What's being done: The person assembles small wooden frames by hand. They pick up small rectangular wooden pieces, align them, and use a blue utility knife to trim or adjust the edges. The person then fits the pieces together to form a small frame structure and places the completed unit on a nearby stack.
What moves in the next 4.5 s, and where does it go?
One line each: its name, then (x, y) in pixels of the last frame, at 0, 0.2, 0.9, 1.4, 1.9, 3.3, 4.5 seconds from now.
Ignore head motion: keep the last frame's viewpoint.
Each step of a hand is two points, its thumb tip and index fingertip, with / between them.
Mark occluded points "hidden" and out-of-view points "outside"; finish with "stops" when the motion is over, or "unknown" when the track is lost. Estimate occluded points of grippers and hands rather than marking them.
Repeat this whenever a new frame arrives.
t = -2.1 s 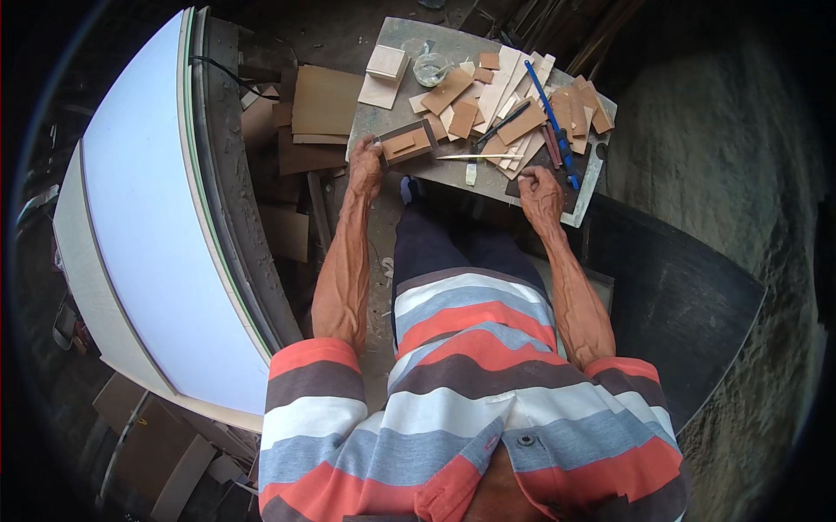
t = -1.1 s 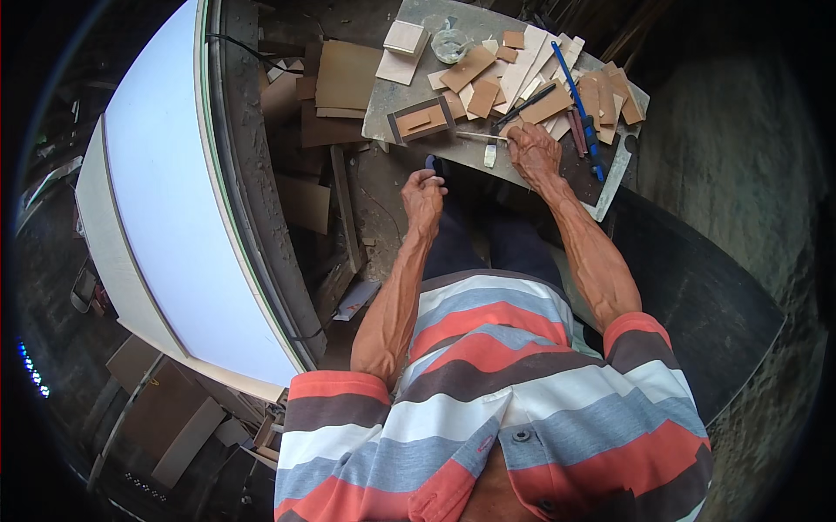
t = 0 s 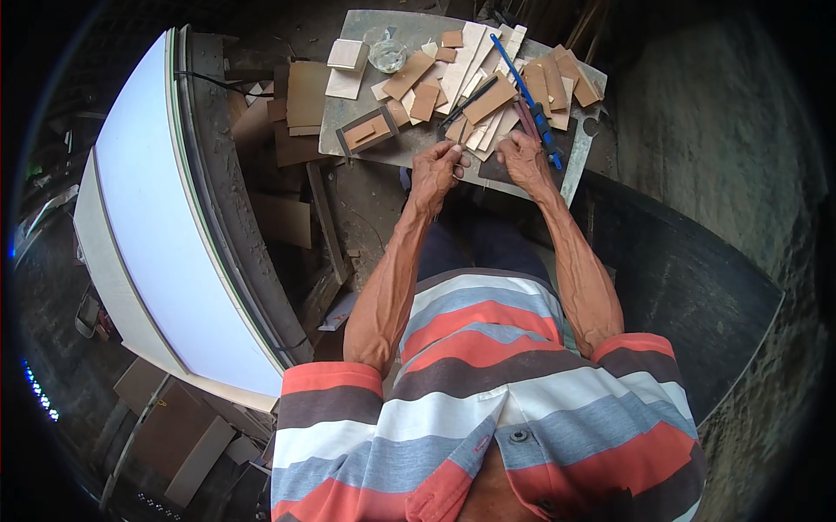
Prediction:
long thin wooden strip: (455, 162) (460, 151) (438, 160) (437, 159) (434, 166) (398, 197) (443, 180)
small knife with white handle: (439, 149) (439, 149) (439, 149) (439, 149) (439, 149) (441, 148) (494, 186)
left hand: (459, 147)/(465, 152) (463, 153)/(468, 161) (440, 161)/(446, 165) (441, 159)/(447, 164) (435, 165)/(441, 169) (397, 197)/(400, 197) (458, 172)/(457, 168)
right hand: (499, 145)/(498, 147) (480, 138)/(476, 137) (549, 110)/(551, 109) (490, 115)/(486, 109) (547, 109)/(548, 102) (442, 160)/(455, 155) (496, 191)/(495, 190)

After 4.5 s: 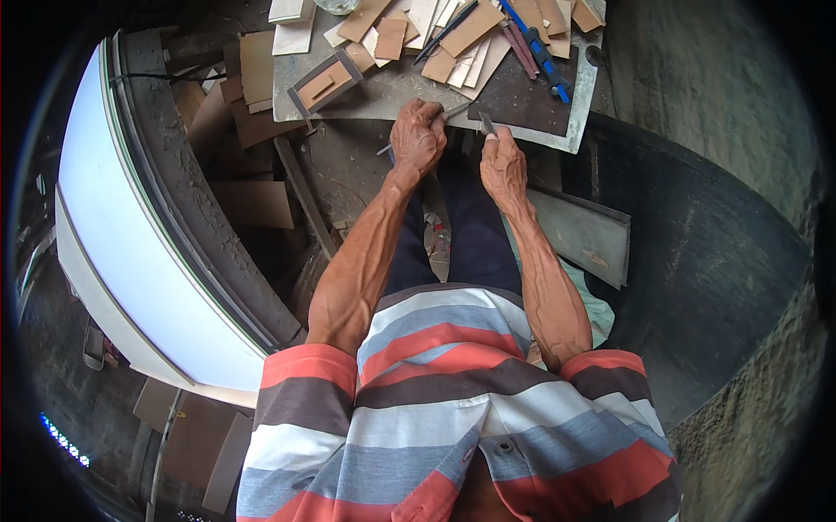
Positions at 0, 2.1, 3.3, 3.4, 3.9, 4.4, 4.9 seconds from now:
long thin wooden strip: (425, 129) (408, 124) stops
small knife with white handle: (489, 128) (437, 119) stops
right hand: (491, 135)/(488, 135) (444, 129)/(455, 135) stops

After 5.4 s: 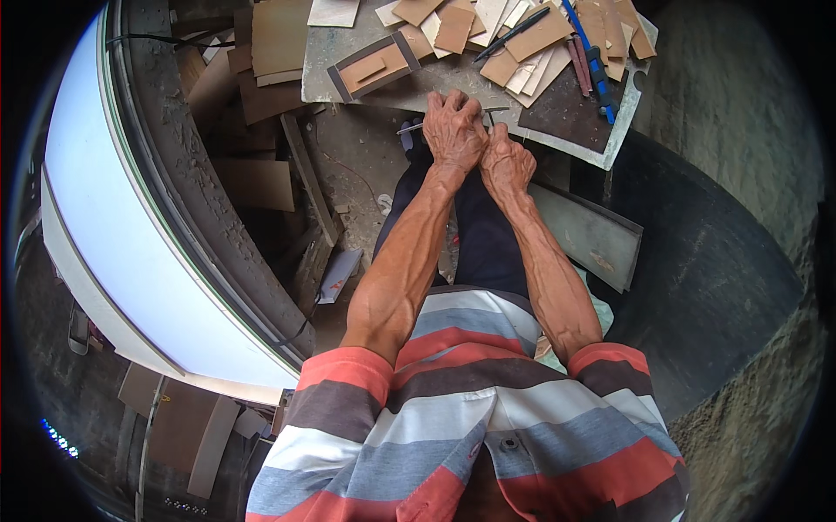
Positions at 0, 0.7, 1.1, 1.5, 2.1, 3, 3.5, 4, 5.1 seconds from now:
long thin wooden strip: (453, 119) (457, 122) (459, 134) (462, 138) (483, 92) hidden hidden hidden (473, 82)
short thin wooden strip: hidden hidden hidden hidden (549, 113) (516, 98) (521, 91) (510, 84) (395, 58)
small knife with white handle: (491, 121) (538, 132) (531, 125) (533, 125) (569, 123) hidden hidden hidden hidden
left hand: (475, 118)/(477, 112) (486, 123)/(482, 114) (495, 131)/(488, 127) (500, 126)/(490, 125) (516, 104)/(533, 93) (515, 87)/(502, 75) (507, 80)/(508, 76) (496, 84)/(495, 73) (389, 63)/(393, 60)
right hand: (487, 136)/(496, 138) (520, 124)/(522, 123) (511, 126)/(518, 120) (515, 123)/(520, 120) (554, 111)/(545, 114) (556, 102)/(558, 95) (547, 88)/(533, 97) (524, 78)/(517, 87) outside

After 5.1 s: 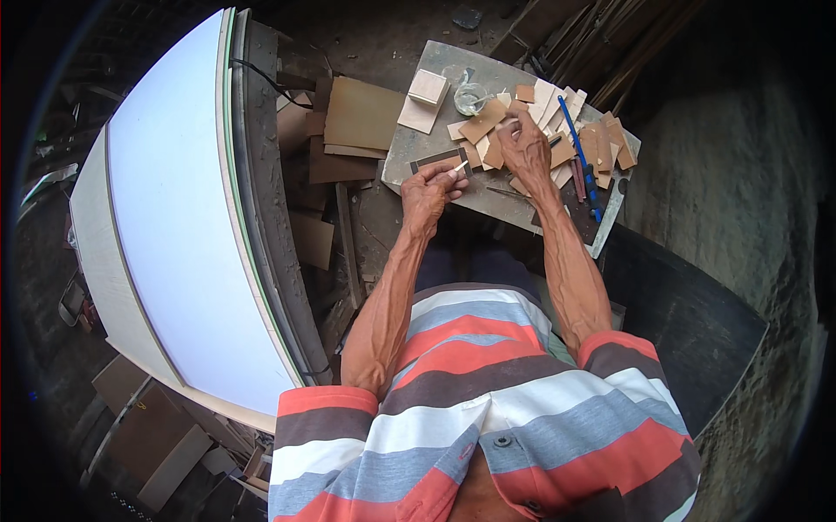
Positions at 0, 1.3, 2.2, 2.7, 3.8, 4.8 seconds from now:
short thin wooden strip: (457, 168) (452, 152) (471, 159) (479, 174) (470, 175) (468, 180)
thin glue applicator stick: (507, 121) (482, 148) (502, 156) (486, 145) (496, 183) (492, 188)
left hand: (454, 172)/(455, 169) (448, 157)/(445, 161) (465, 163)/(464, 162) (476, 174)/(479, 175) (467, 174)/(467, 176) (463, 179)/(465, 185)
right hand: (501, 127)/(509, 118) (502, 157)/(500, 154) (516, 167)/(515, 164) (497, 158)/(499, 152) (517, 191)/(512, 184) (515, 188)/(511, 183)

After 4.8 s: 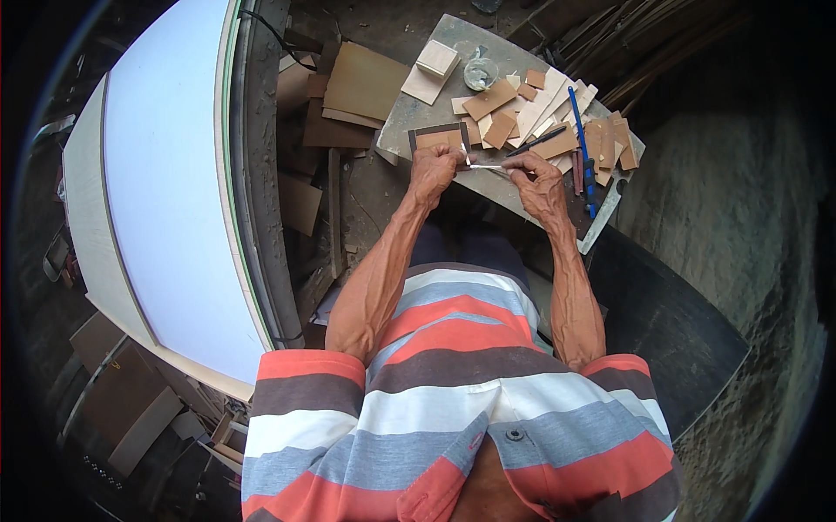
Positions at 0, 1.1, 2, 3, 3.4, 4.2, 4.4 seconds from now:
short thin wooden strip: (465, 157) (444, 141) (443, 156) (438, 141) (439, 142) (447, 145) (447, 145)
thin glue applicator stick: (489, 167) (490, 76) stops
left hand: (460, 155)/(461, 161) (441, 145)/(446, 142) (442, 159)/(442, 165) (416, 176)/(418, 183) (418, 178)/(420, 180) (436, 145)/(412, 148) (441, 144)/(414, 148)
right hand: (513, 170)/(509, 164) (453, 144)/(456, 142) (450, 158)/(448, 154) (446, 141)/(438, 130) (446, 142)/(440, 130) (464, 150)/(457, 139) (462, 153)/(455, 140)

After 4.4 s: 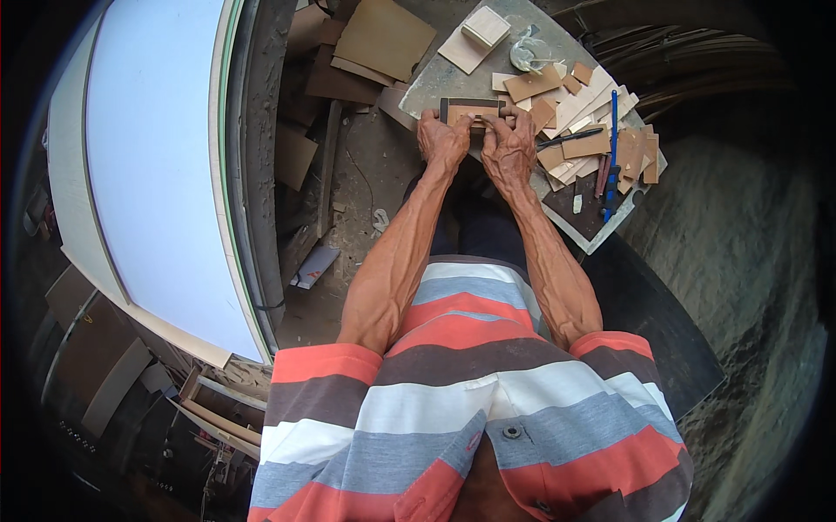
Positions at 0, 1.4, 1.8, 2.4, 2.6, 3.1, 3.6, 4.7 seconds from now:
left hand: (469, 117)/(436, 115) (461, 116)/(441, 116) (460, 118)/(442, 116) (459, 116)/(442, 116) (455, 117)/(444, 118) (463, 116)/(450, 118) stops

